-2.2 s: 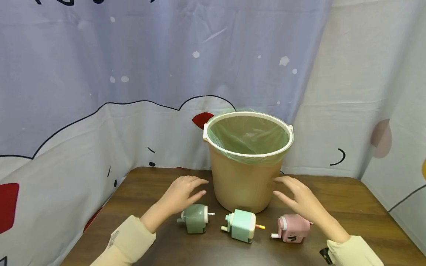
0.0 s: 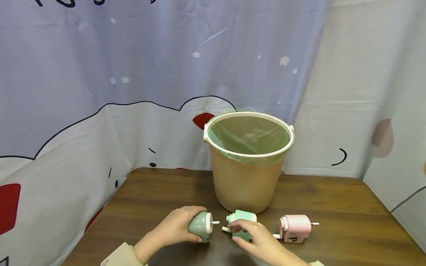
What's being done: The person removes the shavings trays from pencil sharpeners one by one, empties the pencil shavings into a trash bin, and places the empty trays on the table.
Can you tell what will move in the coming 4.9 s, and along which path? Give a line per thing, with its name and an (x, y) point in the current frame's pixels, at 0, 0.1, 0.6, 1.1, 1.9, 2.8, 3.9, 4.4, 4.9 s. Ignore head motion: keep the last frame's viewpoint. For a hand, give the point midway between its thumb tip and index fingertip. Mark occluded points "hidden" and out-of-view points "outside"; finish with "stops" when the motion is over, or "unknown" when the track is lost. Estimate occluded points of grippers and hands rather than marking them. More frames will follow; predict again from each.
sage green rounded pencil sharpener: (200, 226) (203, 226) (210, 222) (218, 230) (221, 231) (220, 230) (216, 226) (213, 225) (210, 226)
left hand: (202, 223) (205, 223) (215, 219) (223, 229) (225, 229) (223, 228) (219, 224) (216, 223) (213, 224)
right hand: (227, 229) (230, 228) (234, 219) (229, 230) (229, 229) (228, 228) (225, 226) (228, 225) (229, 226)

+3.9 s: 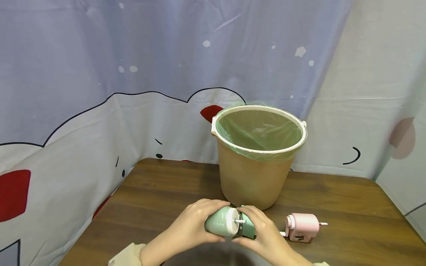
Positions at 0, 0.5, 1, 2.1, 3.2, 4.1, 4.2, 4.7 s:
sage green rounded pencil sharpener: (222, 222) (219, 221) (215, 222) (200, 210) (207, 208) stops
smoky gray transparent shavings tray: (239, 228) (238, 225) (237, 225) (246, 214) (258, 199) (280, 173) (280, 167) (283, 134)
left hand: (225, 220) (222, 219) (218, 220) (201, 206) (208, 204) stops
right hand: (231, 222) (234, 222) (235, 223) (251, 213) (262, 200) (285, 174) (285, 168) (284, 136)

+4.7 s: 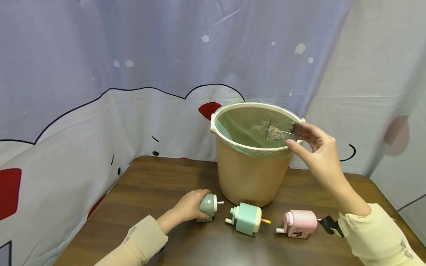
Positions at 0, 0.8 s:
smoky gray transparent shavings tray: (284, 132) (285, 100)
right hand: (285, 134) (291, 102)

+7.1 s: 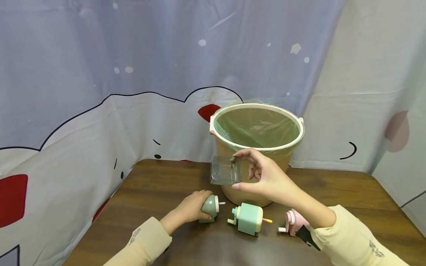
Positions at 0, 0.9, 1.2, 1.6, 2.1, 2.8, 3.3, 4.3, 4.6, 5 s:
smoky gray transparent shavings tray: hidden (218, 217) (211, 232) (204, 247) (201, 250) stops
mint and cream pencil sharpener: (248, 219) (248, 219) (248, 219) (248, 219) (248, 219) (248, 219) (248, 219) (251, 219) (249, 216) (245, 201)

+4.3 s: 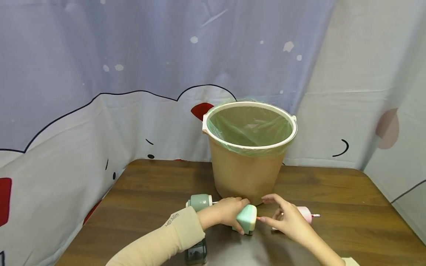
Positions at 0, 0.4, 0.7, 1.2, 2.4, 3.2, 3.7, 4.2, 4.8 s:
mint and cream pencil sharpener: (244, 219) (242, 216) (238, 201) (234, 191) (223, 199) (223, 199) (232, 197) (239, 199) (241, 211)
light green transparent shavings tray: hidden hidden hidden (254, 199) (254, 200) (254, 198) (264, 201) (271, 204) (267, 201)
left hand: (244, 217) (242, 214) (238, 200) (237, 193) (222, 199) (224, 200) (232, 196) (239, 197) (238, 209)
right hand: (257, 207) (261, 205) (266, 200) (254, 196) (256, 198) (256, 195) (267, 199) (273, 202) (269, 198)

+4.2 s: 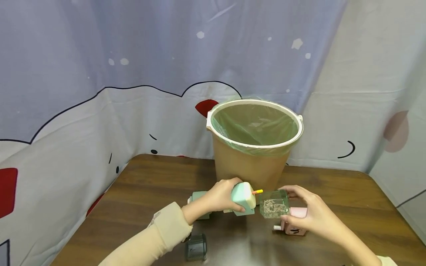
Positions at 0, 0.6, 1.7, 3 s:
mint and cream pencil sharpener: (242, 198) (244, 210) (245, 214) (244, 214)
light green transparent shavings tray: (274, 204) (270, 201) (283, 187) (296, 94)
left hand: (242, 196) (240, 208) (245, 210) (233, 205)
right hand: (276, 202) (272, 198) (284, 185) (298, 93)

